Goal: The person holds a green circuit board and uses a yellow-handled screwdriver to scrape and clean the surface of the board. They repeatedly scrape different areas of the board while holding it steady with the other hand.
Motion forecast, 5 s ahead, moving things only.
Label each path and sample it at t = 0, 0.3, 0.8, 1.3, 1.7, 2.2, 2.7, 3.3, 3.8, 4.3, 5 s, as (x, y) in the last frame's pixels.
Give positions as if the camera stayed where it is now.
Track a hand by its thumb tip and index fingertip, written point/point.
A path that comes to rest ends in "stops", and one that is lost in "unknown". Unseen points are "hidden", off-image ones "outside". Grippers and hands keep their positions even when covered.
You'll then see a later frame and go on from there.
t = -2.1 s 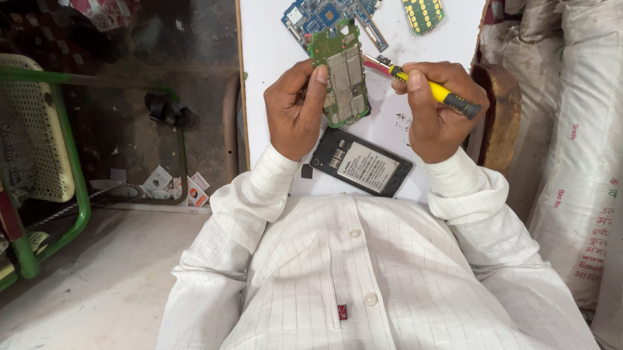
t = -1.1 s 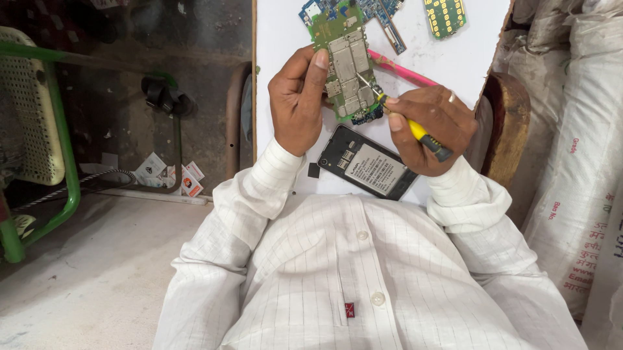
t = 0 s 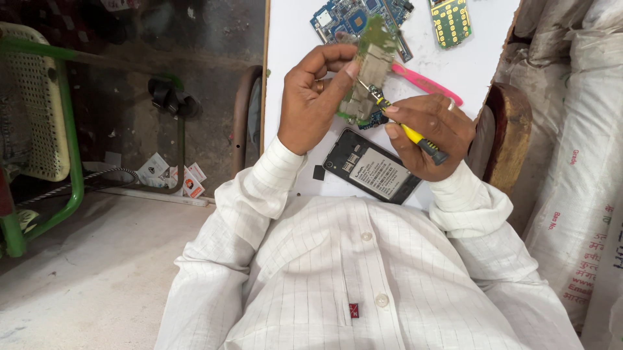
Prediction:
green circuit board with silver shields: (367, 73) (343, 47) (334, 35) (338, 37) (339, 38) (341, 40) (382, 78) (391, 75) stops
yellow and black screwdriver: (405, 126) (424, 118) (416, 107) (425, 101) (423, 100) (423, 100) (414, 107) (433, 103) stops
left hand: (353, 70)/(357, 53) (315, 52)/(317, 35) (307, 49)/(309, 31) (312, 48)/(313, 30) (311, 49)/(313, 31) (312, 50)/(313, 29) (346, 85)/(353, 65) (359, 93)/(366, 68) (356, 93)/(363, 69) (354, 92)/(363, 67) (353, 98)/(360, 65)
right hand: (388, 120)/(393, 110) (410, 113)/(413, 100) (405, 107)/(408, 95) (410, 102)/(411, 94) (406, 102)/(405, 96) (405, 102)/(406, 95) (394, 103)/(403, 99) (416, 89)/(409, 101) (412, 92)/(408, 104) stops

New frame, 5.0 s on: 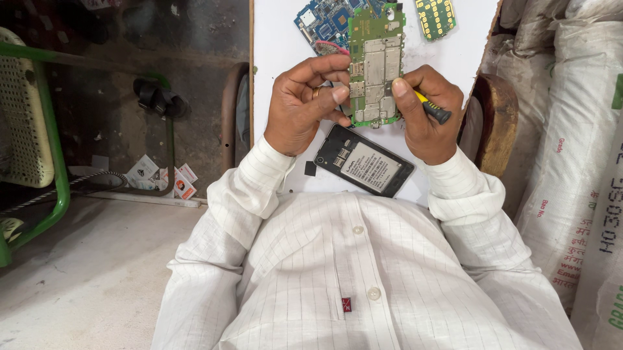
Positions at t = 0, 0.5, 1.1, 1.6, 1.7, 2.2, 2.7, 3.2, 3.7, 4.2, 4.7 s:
yellow and black screwdriver: (420, 96) (420, 97) (419, 97) (418, 98) (416, 100) (414, 102) (417, 101) (410, 106) (422, 96) stops
left hand: (342, 92)/(348, 59) (344, 92)/(348, 63) (345, 94)/(347, 66) (346, 99)/(345, 67) (348, 99)/(344, 65) (349, 94)/(344, 64) (352, 92)/(361, 88) (352, 91)/(359, 84) (340, 81)/(360, 76) (344, 89)/(357, 76) (344, 91)/(354, 84)
right hand: (400, 84)/(397, 97) (401, 85)/(399, 98) (400, 87)/(398, 98) (398, 87)/(397, 97) (396, 88)/(399, 101) (392, 91)/(396, 101) (398, 89)/(400, 101) (390, 95)/(396, 102) (404, 83)/(401, 97) stops

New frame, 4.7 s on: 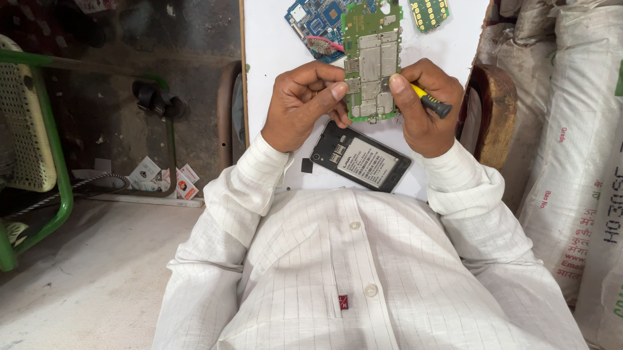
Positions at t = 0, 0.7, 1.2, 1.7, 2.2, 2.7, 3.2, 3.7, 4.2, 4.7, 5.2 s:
green circuit board with silver shields: (373, 64) (370, 65) (360, 75) stops
yellow and black screwdriver: (417, 90) (412, 95) (396, 111) (409, 94) (407, 94) (409, 92) stops
left hand: (339, 86)/(348, 79) (341, 82)/(340, 70) (344, 81)/(338, 80) (334, 81)/(336, 78) (334, 86)/(335, 86) (333, 84)/(337, 86) (330, 87)/(335, 87) (334, 86)/(338, 91) (336, 85)/(340, 88) (331, 84)/(338, 86) (333, 83)/(339, 82)
right hand: (396, 79)/(396, 93) (392, 83)/(398, 96) (373, 100)/(385, 104) (387, 84)/(393, 97) (386, 87)/(391, 97) (387, 84)/(390, 99) (389, 84)/(390, 98) (392, 87)/(394, 101) stops

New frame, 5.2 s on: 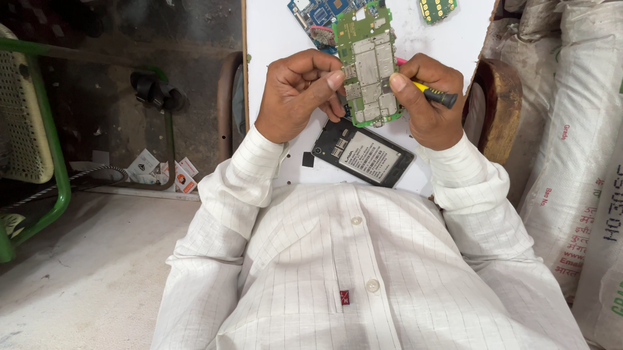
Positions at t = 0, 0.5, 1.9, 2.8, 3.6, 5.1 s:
green circuit board with silver shields: (367, 66) (351, 56) (353, 59) (353, 63) (357, 65) (363, 65)
yellow and black screwdriver: (418, 87) (414, 87) (406, 72) (400, 70) (400, 63) (399, 59)
left hand: (336, 76)/(342, 75) (325, 57)/(328, 63) (329, 65)/(332, 63) (328, 69)/(329, 68) (334, 69)/(337, 67) (344, 73)/(345, 61)
right hand: (397, 80)/(399, 95) (396, 80)/(385, 91) (385, 85)/(392, 56) (380, 86)/(389, 48) (379, 82)/(388, 42) (379, 75)/(389, 32)

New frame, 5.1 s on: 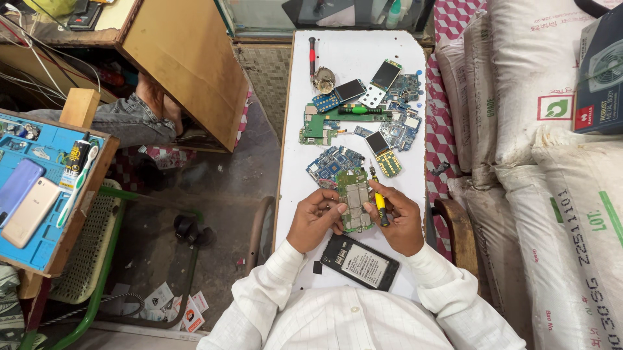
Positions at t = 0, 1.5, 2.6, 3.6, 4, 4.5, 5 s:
green circuit board with silver shields: (354, 201) (347, 197) (348, 203) (342, 195) (340, 193) (341, 194) (344, 197)
left hand: (341, 207)/(342, 199) (332, 201)/(334, 193) (331, 208)/(332, 201) (328, 205)/(329, 193) (325, 202)/(327, 191) (327, 204)/(327, 194) (330, 206)/(330, 196)
right hand: (366, 208)/(369, 182) (365, 212)/(365, 193) (365, 212)/(366, 194) (367, 207)/(364, 189) stops

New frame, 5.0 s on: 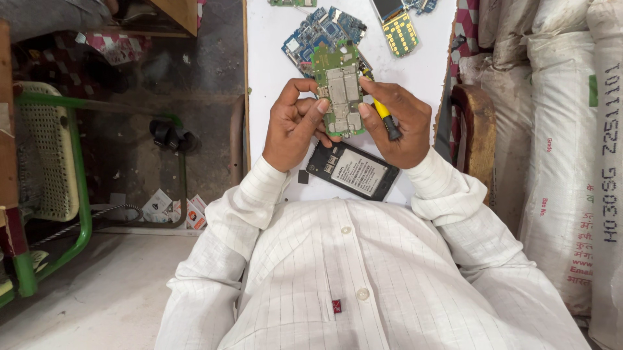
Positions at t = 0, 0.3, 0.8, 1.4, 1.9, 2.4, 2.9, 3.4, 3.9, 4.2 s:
green circuit board with silver shields: (340, 90) (342, 93) (344, 93) (344, 88) (337, 78) (339, 77) (330, 73) (335, 79) (347, 95) (345, 91)
yellow and black screwdriver: (377, 102) (384, 98) (381, 96) (385, 97) (381, 103) (383, 104) (380, 107) (380, 117) (380, 127) (376, 126)
left hand: (323, 104)/(322, 90) (324, 105)/(325, 92) (329, 107)/(328, 93) (325, 102)/(327, 88) (312, 93)/(319, 78) (312, 94)/(320, 77) (306, 91)/(314, 73) (320, 100)/(318, 80) (326, 110)/(331, 87) (324, 105)/(329, 84)
right hand: (363, 106)/(364, 81) (367, 103)/(371, 76) (365, 100)/(370, 71) (367, 99)/(368, 83) (363, 104)/(366, 104) (365, 103)/(367, 105) (361, 110)/(365, 108) (357, 126)/(365, 126) (361, 135)/(364, 142) (363, 136)/(359, 140)

